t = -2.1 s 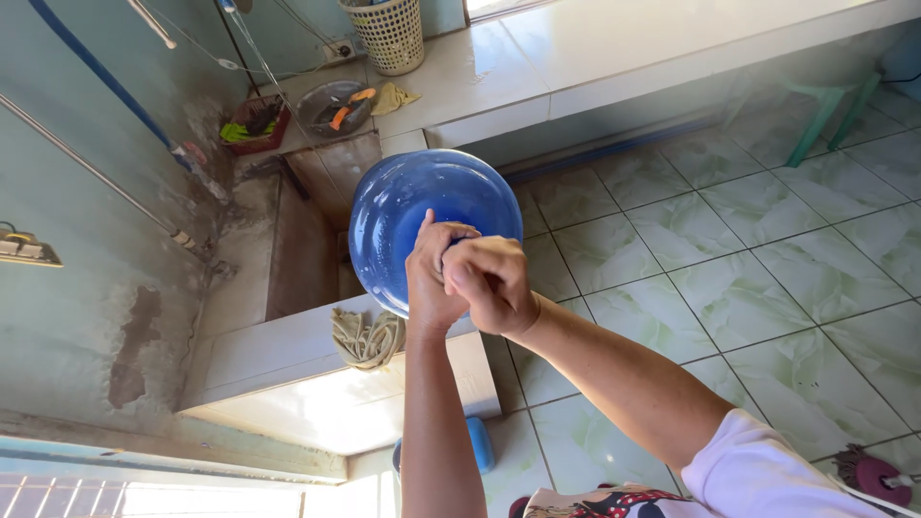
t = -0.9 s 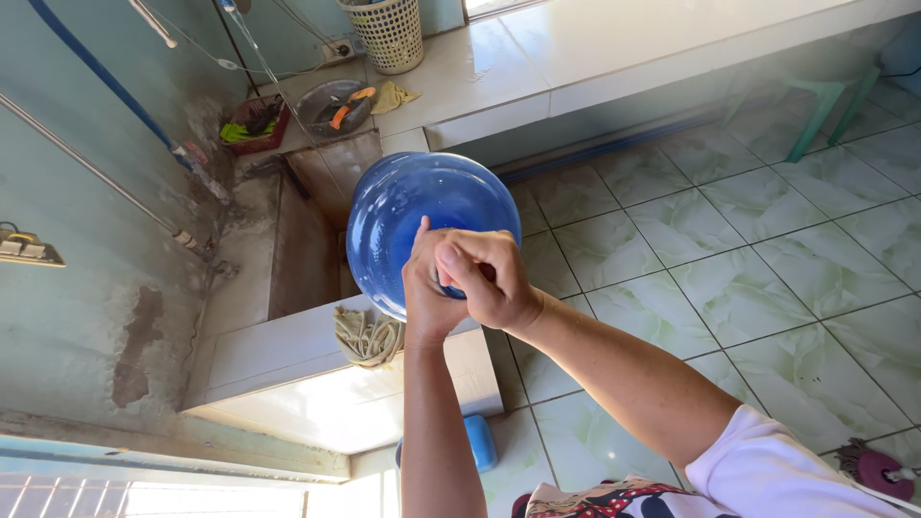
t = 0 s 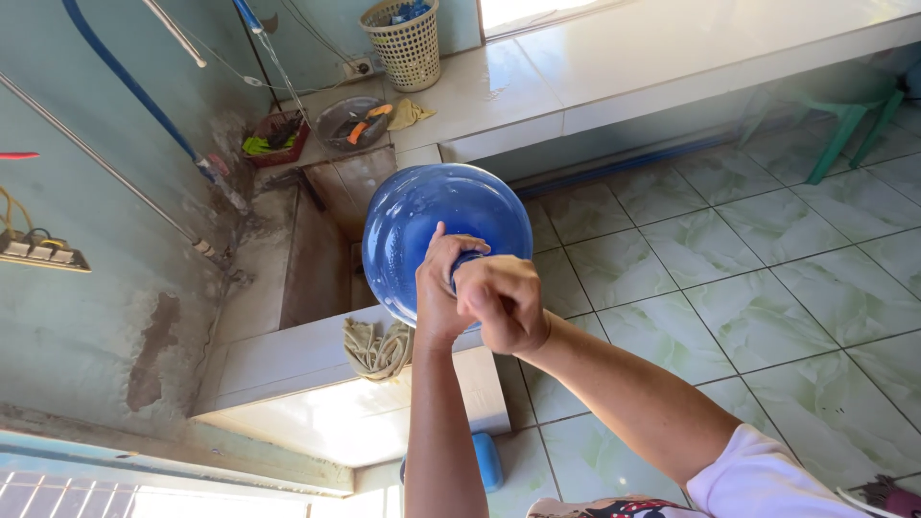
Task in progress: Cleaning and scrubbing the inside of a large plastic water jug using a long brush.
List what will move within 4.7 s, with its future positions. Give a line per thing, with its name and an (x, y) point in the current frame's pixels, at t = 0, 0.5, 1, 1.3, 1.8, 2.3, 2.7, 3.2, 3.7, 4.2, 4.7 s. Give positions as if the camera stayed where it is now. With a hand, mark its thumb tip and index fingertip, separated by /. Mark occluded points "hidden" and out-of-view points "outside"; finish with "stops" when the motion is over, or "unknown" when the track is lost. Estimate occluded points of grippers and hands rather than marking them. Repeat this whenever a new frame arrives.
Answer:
large blue plastic water jug: (445, 224) (445, 223) (455, 227) (449, 221) (448, 220) (465, 212) (454, 221) (450, 242) (448, 243) (450, 243) (457, 242)
long brush with dark red handle: (505, 304) (496, 290) (493, 276) (498, 275) (518, 298) (492, 267) (517, 294) (492, 308) (514, 339) (502, 345) (506, 311)
left hand: (497, 273)/(481, 252) (499, 278)/(485, 262) (509, 277)/(490, 260) (506, 268)/(488, 258) (508, 269)/(487, 243) (501, 247)/(494, 237) (502, 262)/(482, 243) (497, 296)/(478, 281) (494, 287)/(476, 269) (486, 284)/(476, 268) (507, 295)/(489, 279)
right hand: (469, 283)/(474, 304) (457, 264)/(464, 293) (450, 257)/(461, 287) (452, 254)/(469, 289) (476, 280)/(483, 298) (441, 249)/(457, 277) (468, 276)/(481, 299) (442, 287)/(454, 316) (465, 321)/(481, 343) (449, 324)/(473, 351) (459, 290)/(469, 315)

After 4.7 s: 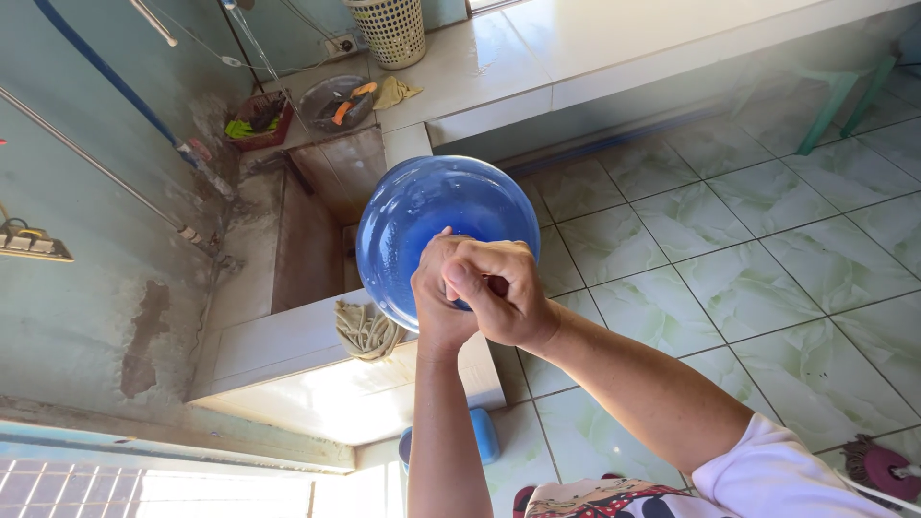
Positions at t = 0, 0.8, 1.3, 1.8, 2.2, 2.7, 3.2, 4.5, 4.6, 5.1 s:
large blue plastic water jug: (446, 222) (440, 228) (432, 231) (437, 222) (434, 220) (435, 224) (432, 208) (442, 217) stops
long brush with dark red handle: (497, 286) (495, 296) (500, 355) (481, 280) (501, 296) (486, 319) (468, 272) (498, 288) (500, 289) (508, 286)
left hand: (498, 274)/(479, 258) (497, 279)/(476, 264) (477, 267)/(459, 251) (485, 265)/(464, 253) (483, 260)/(465, 244) (476, 262)/(467, 251) (472, 252)/(460, 248) (500, 269)/(486, 260) stops
right hand: (448, 267)/(460, 293) (435, 275)/(458, 309) (448, 333)/(466, 349) (433, 264)/(450, 289) (448, 272)/(468, 302) (441, 307)/(458, 320) (410, 250)/(434, 279) (448, 269)/(469, 300) (450, 268)/(471, 301) (466, 265)/(475, 291)

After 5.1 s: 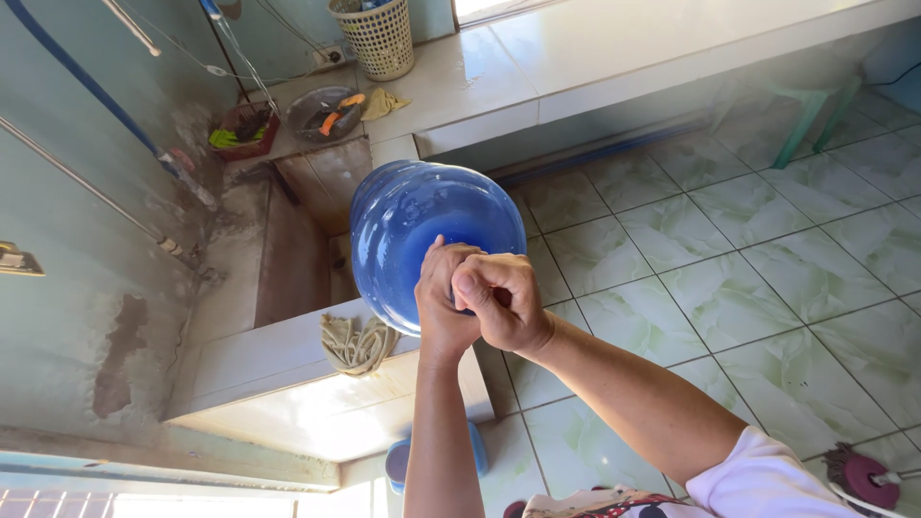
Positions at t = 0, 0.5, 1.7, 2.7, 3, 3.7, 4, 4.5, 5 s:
large blue plastic water jug: (435, 230) (415, 223) (409, 225) (415, 227) (407, 222) (416, 219) (425, 234) (418, 227) (417, 227)
long brush with dark red handle: (501, 296) (469, 246) (462, 281) (475, 286) (451, 248) (464, 256) (489, 349) (469, 268) (470, 281)
left hand: (498, 281)/(482, 266) (466, 236)/(452, 233) (449, 245)/(429, 240) (452, 251)/(432, 244) (459, 256)/(434, 247) (475, 260)/(447, 249) (476, 260)/(455, 249) (476, 263)/(451, 254) (458, 254)/(441, 249)
right hand: (459, 275)/(468, 301) (419, 228)/(441, 259) (412, 256)/(427, 287) (427, 261)/(442, 291) (401, 233)/(433, 281) (418, 233)/(442, 285) (441, 326)/(460, 345) (421, 249)/(441, 287) (407, 263)/(435, 295)

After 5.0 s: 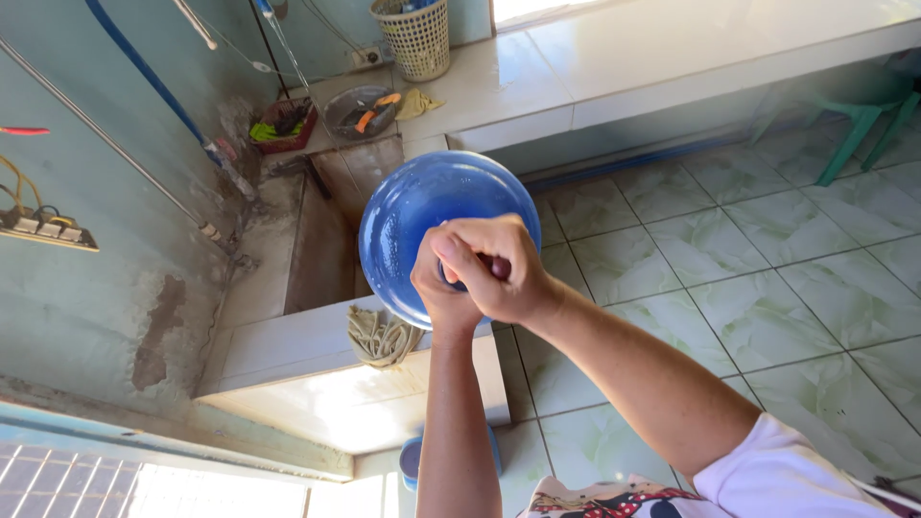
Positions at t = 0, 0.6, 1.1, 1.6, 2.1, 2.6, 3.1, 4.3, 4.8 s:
large blue plastic water jug: (446, 216) (440, 232) (442, 231) (455, 225) (458, 219) (456, 226) (464, 232) (447, 239) (456, 230)
long brush with dark red handle: (498, 268) (467, 294) (506, 306) (525, 291) (503, 263) (530, 268) (518, 294) (501, 311) (529, 304)
left hand: (485, 245)/(469, 239) (456, 264)/(453, 264) (477, 263)/(465, 248) (504, 260)/(489, 248) (500, 245)/(484, 244) (514, 261)/(491, 247) (513, 269)/(507, 256) (497, 284)/(479, 268) (516, 272)/(500, 255)
right hand: (438, 247)/(463, 280) (412, 276)/(442, 304) (450, 290)/(467, 311) (478, 274)/(485, 295) (463, 239)/(470, 277) (487, 250)/(497, 284) (461, 284)/(486, 315) (453, 284)/(469, 316) (490, 277)/(505, 312)

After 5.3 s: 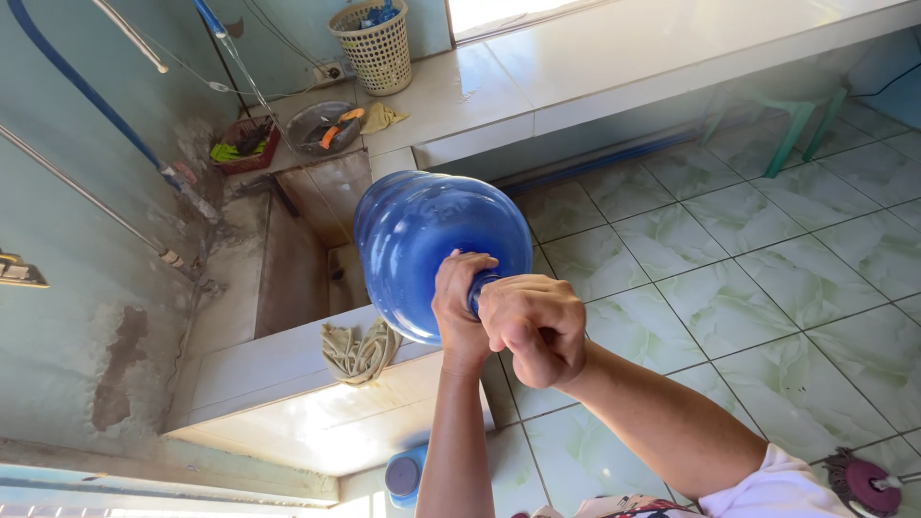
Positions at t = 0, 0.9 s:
long brush with dark red handle: (547, 335) (473, 283)
left hand: (509, 283)/(492, 263) (477, 268)/(462, 263)
right hand: (501, 318)/(510, 338) (419, 270)/(433, 289)

